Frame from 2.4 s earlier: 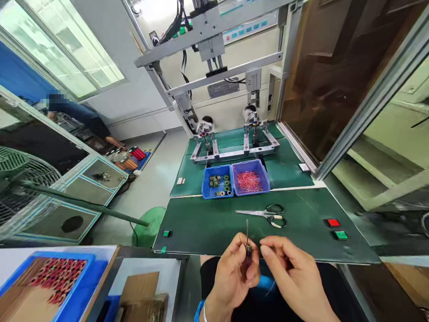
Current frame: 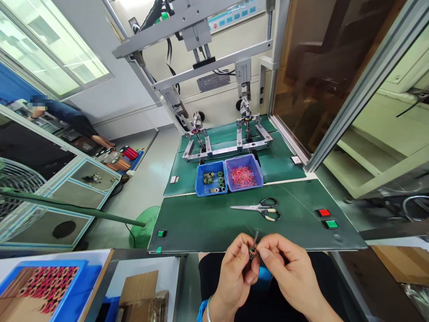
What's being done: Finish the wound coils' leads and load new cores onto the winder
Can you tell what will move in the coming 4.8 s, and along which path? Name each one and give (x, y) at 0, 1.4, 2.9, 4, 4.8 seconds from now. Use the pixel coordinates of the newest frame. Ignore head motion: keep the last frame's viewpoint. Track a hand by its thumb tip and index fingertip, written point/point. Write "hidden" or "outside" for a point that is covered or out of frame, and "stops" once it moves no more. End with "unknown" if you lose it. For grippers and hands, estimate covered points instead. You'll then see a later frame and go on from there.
small wire-wound ring coil: (253, 252) (253, 253) (245, 245) (244, 243) (254, 248)
thin metal hook tool with handle: (253, 249) (253, 253) (263, 270) (268, 254) (273, 249)
left hand: (246, 242)/(253, 252) (259, 253)/(253, 250) (251, 252)/(246, 238) (253, 248)/(241, 244) (255, 253)/(248, 243)
right hand: (261, 246)/(260, 258) (268, 256)/(265, 270) (263, 277)/(279, 305) (267, 264)/(270, 286) (262, 249)/(261, 260)

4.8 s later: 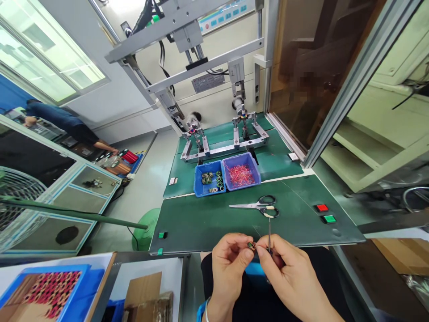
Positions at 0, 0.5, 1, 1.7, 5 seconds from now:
small wire-wound ring coil: (251, 246) (239, 236) (248, 244) (250, 247) (226, 241)
thin metal hook tool with handle: (270, 246) (310, 254) (254, 261) (257, 260) (225, 244)
left hand: (253, 250)/(246, 241) (239, 238)/(234, 231) (252, 252)/(246, 242) (253, 251)/(248, 240) (243, 242)/(238, 246)
right hand: (260, 247)/(259, 257) (299, 245)/(295, 255) (251, 264)/(255, 284) (253, 264)/(268, 284) (263, 250)/(259, 246)

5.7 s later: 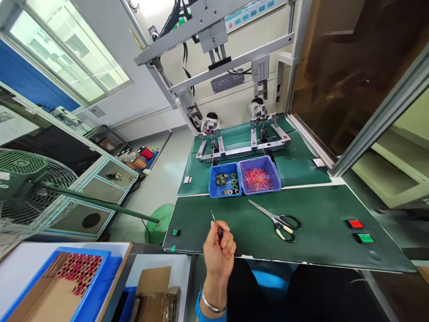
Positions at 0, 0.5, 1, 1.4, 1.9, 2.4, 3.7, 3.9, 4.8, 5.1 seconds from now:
small wire-wound ring coil: (220, 233) (256, 258) (263, 255) (262, 259) (251, 254) (257, 259) (260, 254) (262, 256) stops
thin metal hook tool with handle: (219, 232) (256, 255) (263, 253) (262, 257) (250, 252) (256, 258) (259, 255) (260, 253) (264, 252) (264, 257)
left hand: (220, 222)/(232, 230) (248, 241)/(259, 243) (257, 248)/(257, 242) (256, 247)/(262, 247) (246, 236)/(253, 248) (250, 240)/(257, 253) (255, 245)/(263, 253) (256, 248)/(263, 254) (257, 248)/(269, 249) (256, 249)/(266, 248)

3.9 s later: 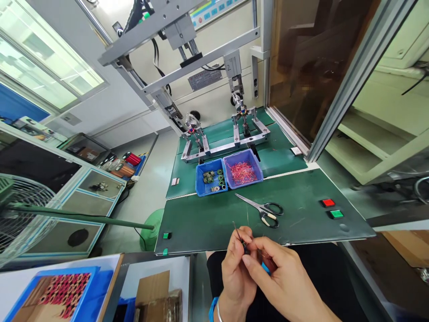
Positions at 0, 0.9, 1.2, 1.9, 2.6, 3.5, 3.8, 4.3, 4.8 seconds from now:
small wire-wound ring coil: (245, 246) (249, 243) (248, 246) (254, 250) (255, 251) (247, 243) (249, 246) (251, 247) (244, 238)
thin metal hook tool with handle: (243, 243) (248, 242) (248, 247) (254, 253) (256, 250) (267, 268) (266, 268) (267, 266) (273, 270)
left hand: (239, 239)/(247, 244) (241, 239)/(253, 238) (240, 240)/(251, 238) (243, 237)/(255, 250) (249, 246)/(254, 247) (247, 247)/(247, 234) (249, 252)/(252, 239) (252, 252)/(255, 244) (246, 244)/(242, 235)
right hand: (248, 253)/(247, 256) (262, 248)/(264, 261) (263, 265)/(265, 279) (267, 250)/(269, 266) (269, 249)/(266, 255) (274, 279)/(292, 299) (270, 275)/(286, 293) (268, 274)/(277, 293) (272, 277)/(292, 291)

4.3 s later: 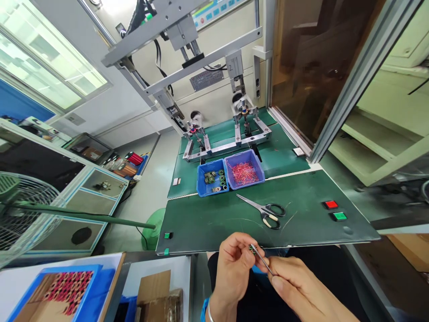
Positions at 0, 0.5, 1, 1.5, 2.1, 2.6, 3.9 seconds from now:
small wire-wound ring coil: (252, 249) (245, 240) (263, 257) (252, 244) (262, 252) (255, 249) (241, 242)
thin metal hook tool with handle: (268, 268) (274, 272) (264, 257) (254, 248) (256, 253) (255, 251) (241, 245)
left hand: (254, 254)/(256, 245) (247, 245)/(243, 236) (271, 268)/(264, 249) (255, 249)/(253, 239) (269, 256)/(264, 239) (257, 254)/(262, 243) (260, 258)/(250, 225)
right hand: (269, 276)/(278, 295) (273, 279)/(294, 294) (263, 273)/(281, 284) (306, 245)/(301, 237) (269, 247)/(269, 262) (271, 267)/(272, 281) (278, 255)/(273, 245)

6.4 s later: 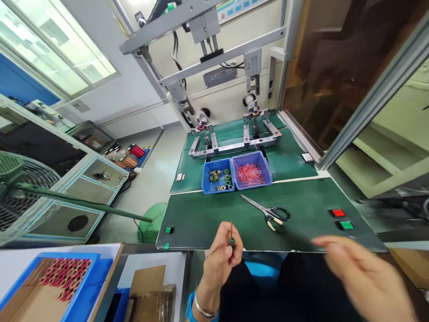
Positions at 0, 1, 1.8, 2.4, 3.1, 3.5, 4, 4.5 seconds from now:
small wire-wound ring coil: (232, 241) (252, 248) (257, 251) (260, 252) (260, 247) (262, 250) (257, 247) (264, 253)
thin metal hook tool with handle: (231, 241) (251, 250) (256, 249) (259, 251) (259, 245) (262, 248) (258, 249) (264, 251)
left hand: (232, 245)/(236, 235) (250, 239)/(252, 248) (252, 238)/(253, 246) (252, 242)/(255, 246) (256, 245)/(256, 245) (259, 249)/(258, 249) (255, 241)/(261, 246) (259, 247)/(268, 251)
right hand: (321, 246)/(312, 242) (273, 262)/(264, 260) (273, 256)/(262, 246) (277, 256)/(272, 271) (275, 258)/(269, 257) (276, 254)/(272, 267) (280, 271)/(277, 282) (265, 258)/(269, 273)

